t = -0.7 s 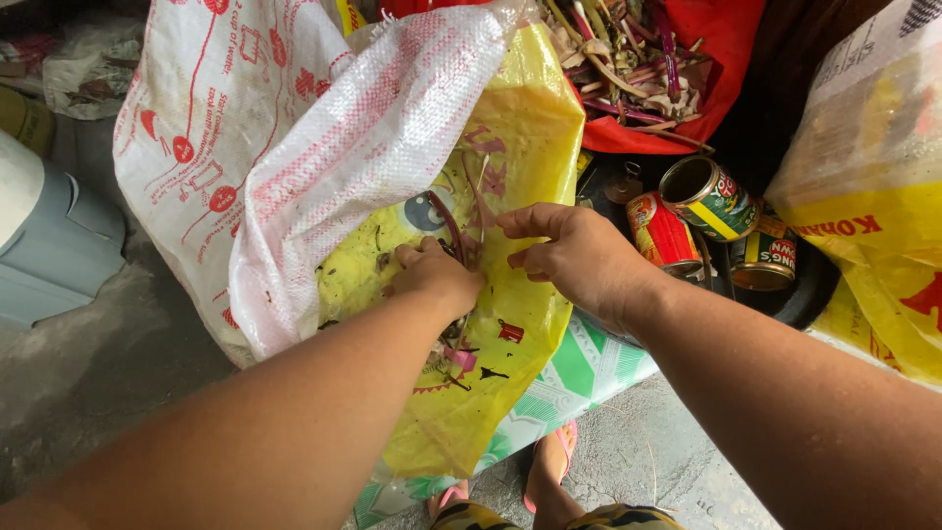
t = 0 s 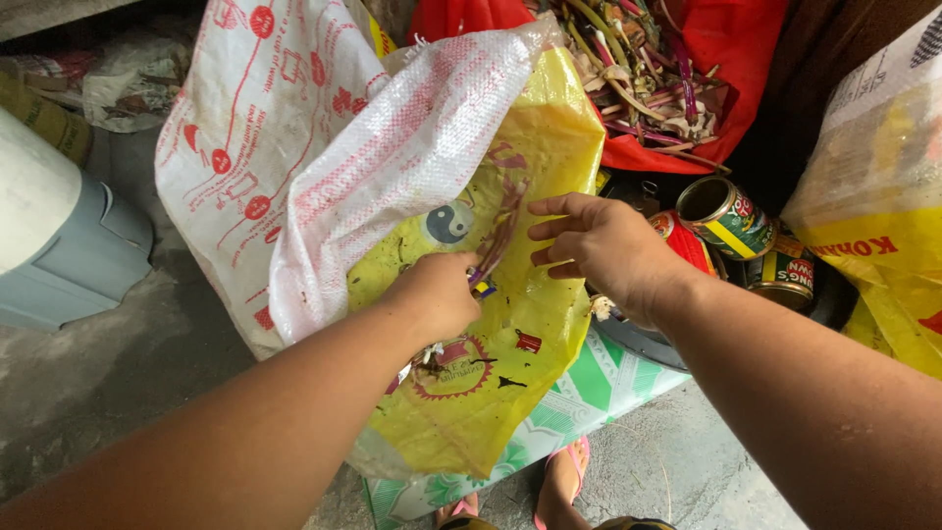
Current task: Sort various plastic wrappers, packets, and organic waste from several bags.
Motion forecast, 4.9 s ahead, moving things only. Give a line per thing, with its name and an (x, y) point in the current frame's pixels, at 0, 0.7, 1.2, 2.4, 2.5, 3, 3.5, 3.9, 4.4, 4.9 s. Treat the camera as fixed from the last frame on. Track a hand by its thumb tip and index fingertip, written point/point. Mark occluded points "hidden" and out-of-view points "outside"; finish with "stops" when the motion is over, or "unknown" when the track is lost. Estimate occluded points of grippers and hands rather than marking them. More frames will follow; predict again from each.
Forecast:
bunch of purple stems and scraps: (483, 272) (622, 206) (682, 76) (662, 81) stops
small green and yellow wrapper: hidden (488, 320) (488, 320) (488, 320) (488, 320) (488, 320) (508, 300) (523, 283) (543, 262) outside
left hand: (467, 307)/(478, 271) (619, 230)/(614, 207) (675, 81)/(674, 71) (596, 76)/(598, 95) (544, 207)/(546, 224) (418, 351)/(417, 310) (470, 302)/(463, 273) (469, 308)/(463, 291) (533, 267)/(521, 249) (831, 161)/(822, 139)
right hand: (550, 251)/(532, 215) (725, 204)/(711, 161) (759, 173)/(742, 140) (646, 201)/(627, 170) (615, 219)/(594, 197) (548, 282)/(524, 259) (551, 278)/(527, 258) (574, 277)/(548, 256) (657, 278)/(636, 249) outside

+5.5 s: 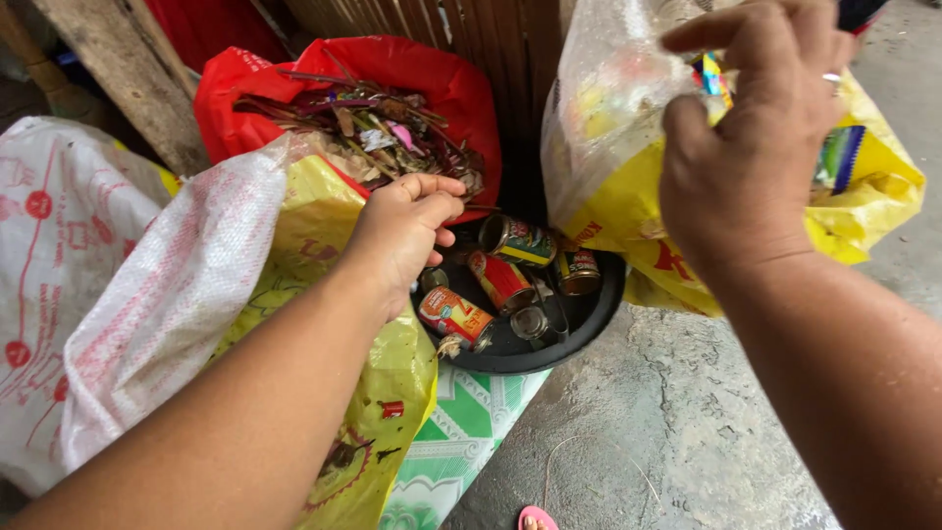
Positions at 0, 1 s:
left hand: (456, 205)/(461, 195) (301, 363)/(259, 376)
right hand: (707, 119)/(685, 83) (395, 324)/(371, 315)

